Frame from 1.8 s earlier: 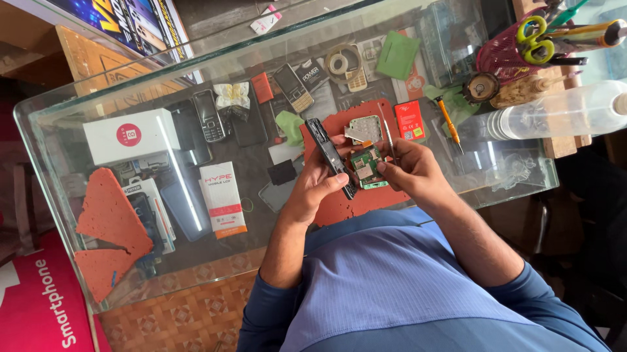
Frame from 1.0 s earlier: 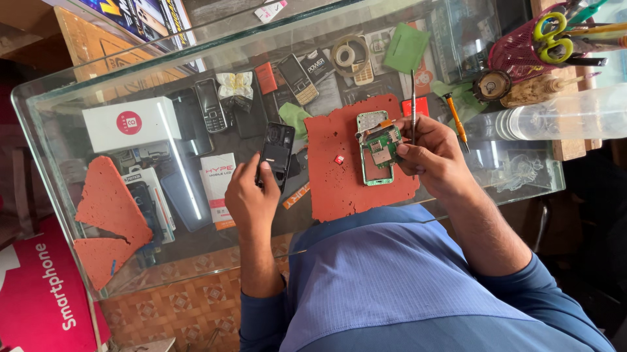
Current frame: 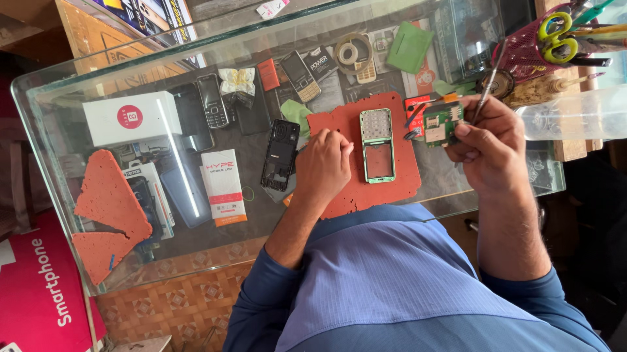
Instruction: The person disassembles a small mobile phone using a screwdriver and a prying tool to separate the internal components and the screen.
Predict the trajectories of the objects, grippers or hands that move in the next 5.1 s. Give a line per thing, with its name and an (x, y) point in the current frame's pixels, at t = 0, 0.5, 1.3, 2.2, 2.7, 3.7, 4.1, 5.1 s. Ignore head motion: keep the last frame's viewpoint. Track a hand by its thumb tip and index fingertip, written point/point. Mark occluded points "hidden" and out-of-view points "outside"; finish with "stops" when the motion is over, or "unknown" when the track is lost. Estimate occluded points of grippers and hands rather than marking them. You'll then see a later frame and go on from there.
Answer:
phone circuit board with attached screen: (442, 123) (428, 131) (401, 165) (370, 168) (378, 179) (379, 183) (395, 189) (382, 179)
thin metal prying tool: (488, 88) (469, 94) (419, 128) (477, 154) (518, 160) (525, 166) (530, 161) hidden
white keypad dome sheet: hidden hidden hidden (370, 163) (378, 176) (380, 180) (396, 186) (383, 175)
left hand: (349, 144)/(341, 148) (343, 141)/(346, 140) (389, 190)/(373, 129) (376, 170)/(380, 153) (384, 176)/(393, 165) (384, 180)/(395, 173) (390, 185)/(403, 170) (367, 164)/(396, 156)
right hand: (464, 127)/(456, 110) (447, 134)/(442, 115) (418, 158)/(401, 146) (438, 154)/(464, 144) (442, 159)/(461, 152) (438, 164)/(461, 158) (425, 169)/(447, 160) (437, 161)/(437, 160)

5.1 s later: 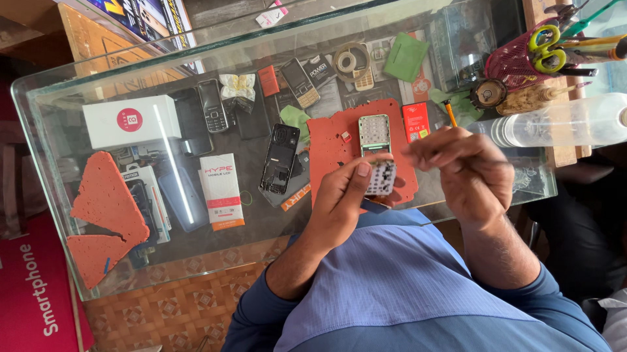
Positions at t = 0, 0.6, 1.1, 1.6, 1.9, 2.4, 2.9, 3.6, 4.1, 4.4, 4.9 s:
phone circuit board with attached screen: (378, 182) (377, 177) (375, 171) (372, 168) (363, 165) (362, 163) (364, 163) (365, 162) (345, 151) (318, 160) (310, 164)
thin metal prying tool: hidden (392, 205) (398, 222) (397, 219) (398, 220) (409, 225) (415, 223) (407, 212) (420, 224) (446, 128) (437, 132)
white keypad dome sheet: (379, 178) (386, 171) (382, 165) (379, 164) (369, 171) (377, 184) (382, 183) (381, 181) (393, 201) (419, 150) (431, 157)
left hand: (364, 166)/(392, 159) (368, 157)/(392, 159) (360, 153)/(384, 165) (358, 149)/(381, 155) (346, 146)/(371, 150) (345, 146)/(370, 155) (347, 145)/(374, 153) (350, 149)/(370, 153) (328, 137)/(351, 139) (298, 145)/(320, 144) (289, 147)/(312, 150)
right hand: (432, 164)/(432, 162) (395, 172)/(384, 160) (384, 181)/(386, 170) (386, 181)/(386, 172) (382, 185)/(385, 180) (386, 187)/(394, 185) (390, 177)/(401, 181) (385, 180)/(394, 183) (402, 178)/(420, 179) (426, 142)/(435, 146) (419, 157)/(451, 145)

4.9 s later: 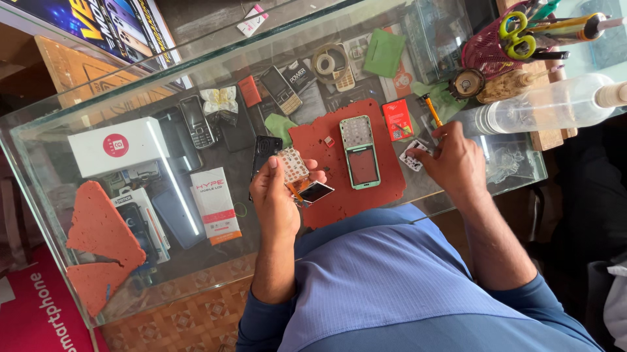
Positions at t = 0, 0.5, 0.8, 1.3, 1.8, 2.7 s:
phone circuit board with attached screen: (296, 172) (294, 167) (294, 171) (288, 174) (277, 182) (272, 192)
thin metal prying tool: (416, 130) (408, 136) (403, 139) stops
crumpled brown rag: (507, 85) (507, 85) (507, 85) (507, 85) (507, 85) (335, 172)
left hand: (273, 158)/(297, 158) (275, 157)/(296, 152) (288, 165)/(293, 150) (286, 174)/(282, 153) (276, 183)/(271, 159) (288, 206)/(283, 178)
right hand: (408, 153)/(438, 138) (420, 141)/(425, 134) (422, 128)/(445, 111) (462, 103)/(526, 69) (508, 106)/(544, 76) (330, 184)/(338, 159)

